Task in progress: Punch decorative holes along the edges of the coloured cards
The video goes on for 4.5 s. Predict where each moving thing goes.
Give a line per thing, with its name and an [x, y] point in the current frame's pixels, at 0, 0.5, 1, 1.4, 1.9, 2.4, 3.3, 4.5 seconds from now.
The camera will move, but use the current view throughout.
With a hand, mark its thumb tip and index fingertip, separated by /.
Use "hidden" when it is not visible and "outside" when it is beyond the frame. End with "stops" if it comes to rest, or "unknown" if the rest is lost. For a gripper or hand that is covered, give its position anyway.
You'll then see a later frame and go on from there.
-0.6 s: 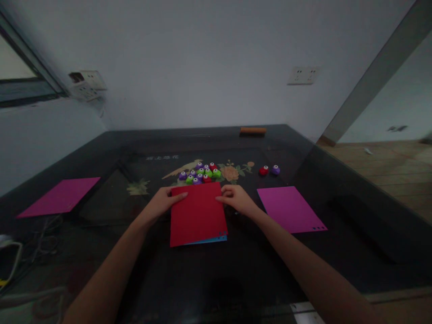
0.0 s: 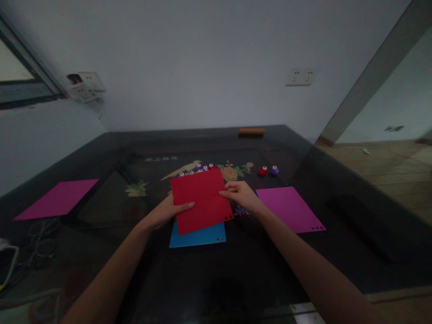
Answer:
red card: [201, 201] [204, 200] [175, 172] [167, 170] [173, 172] [181, 178] [208, 186] [209, 189]
red craft punch: [206, 181] [206, 181] [206, 181] [206, 181] [205, 179] [217, 185] [247, 201] [250, 198]
left hand: [196, 202]/[195, 192] [199, 207]/[198, 194] [177, 182]/[176, 176] [173, 180]/[171, 175] [176, 181]/[175, 176] [188, 187]/[182, 199] [212, 204]/[208, 217] [216, 208]/[214, 228]
right hand: [219, 194]/[222, 195] [221, 190]/[224, 191] [224, 183]/[222, 191] [213, 187]/[213, 185] [203, 183]/[206, 177] [210, 186]/[213, 182] [243, 208]/[243, 196] [250, 197]/[245, 194]

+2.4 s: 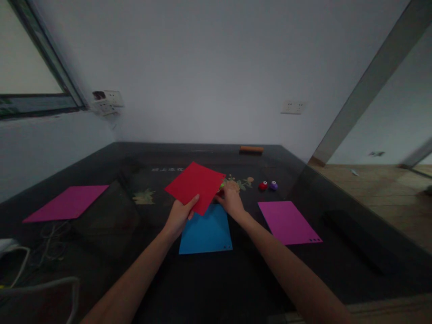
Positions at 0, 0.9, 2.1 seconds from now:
red card: [196, 186] [218, 195] [219, 198]
red craft punch: [223, 196] [253, 210] [256, 206]
left hand: [201, 195]/[194, 206] [223, 211]/[218, 223] [226, 215]/[223, 234]
right hand: [216, 196]/[219, 193] [249, 217]/[247, 207] [255, 206]/[251, 204]

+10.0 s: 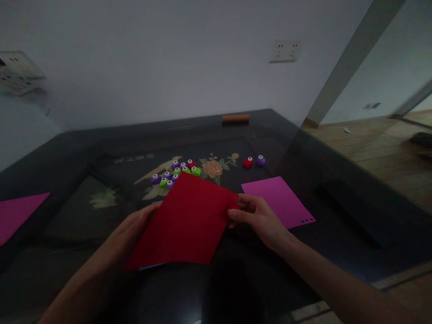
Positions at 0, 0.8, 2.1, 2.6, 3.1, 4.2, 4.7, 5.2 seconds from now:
red card: [187, 221] [191, 230] [189, 230] [190, 231] [189, 229] [189, 229] [190, 227] [190, 223]
right hand: [226, 213]/[225, 206] [220, 219]/[221, 215] [221, 219]/[221, 213] [222, 217]/[224, 213] [222, 219]/[220, 211] [222, 220]/[222, 212] [224, 222]/[222, 208] [224, 225]/[225, 205]

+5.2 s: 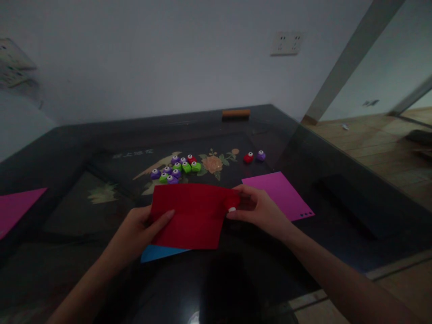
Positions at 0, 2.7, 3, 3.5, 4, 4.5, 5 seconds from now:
red card: [191, 216] hidden hidden hidden [184, 203] [197, 209] [194, 207]
red craft punch: [232, 203] [246, 247] [246, 243] [255, 231] [257, 180] [281, 152] [268, 162]
right hand: [226, 218]/[227, 199] [254, 245]/[250, 258] [255, 246]/[249, 255] [256, 241]/[257, 231] [252, 192]/[262, 169] [288, 147]/[278, 148] [265, 158]/[266, 165]

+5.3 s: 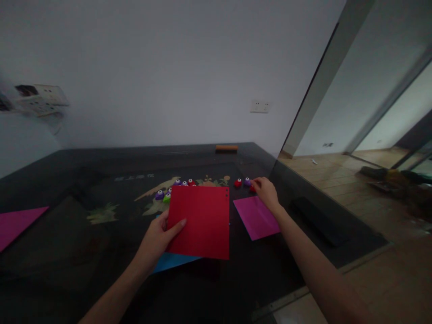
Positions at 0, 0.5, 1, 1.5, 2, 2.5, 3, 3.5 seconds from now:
red card: [199, 221] [198, 222] [200, 224] [201, 225] [201, 239] [192, 240] [186, 244] [186, 245]
left hand: [189, 217]/[185, 208] [190, 218]/[185, 210] [189, 222]/[186, 214] [189, 219]/[185, 211] [185, 220]/[186, 207] [207, 240]/[211, 244] [209, 242]/[207, 250] [209, 243]/[208, 250]
right hand: [251, 182]/[250, 185] [232, 207]/[232, 208] [228, 213]/[232, 215] [228, 216]/[231, 220] [221, 225]/[223, 230] [214, 233]/[217, 240] [209, 243]/[215, 247] [209, 242]/[215, 246]

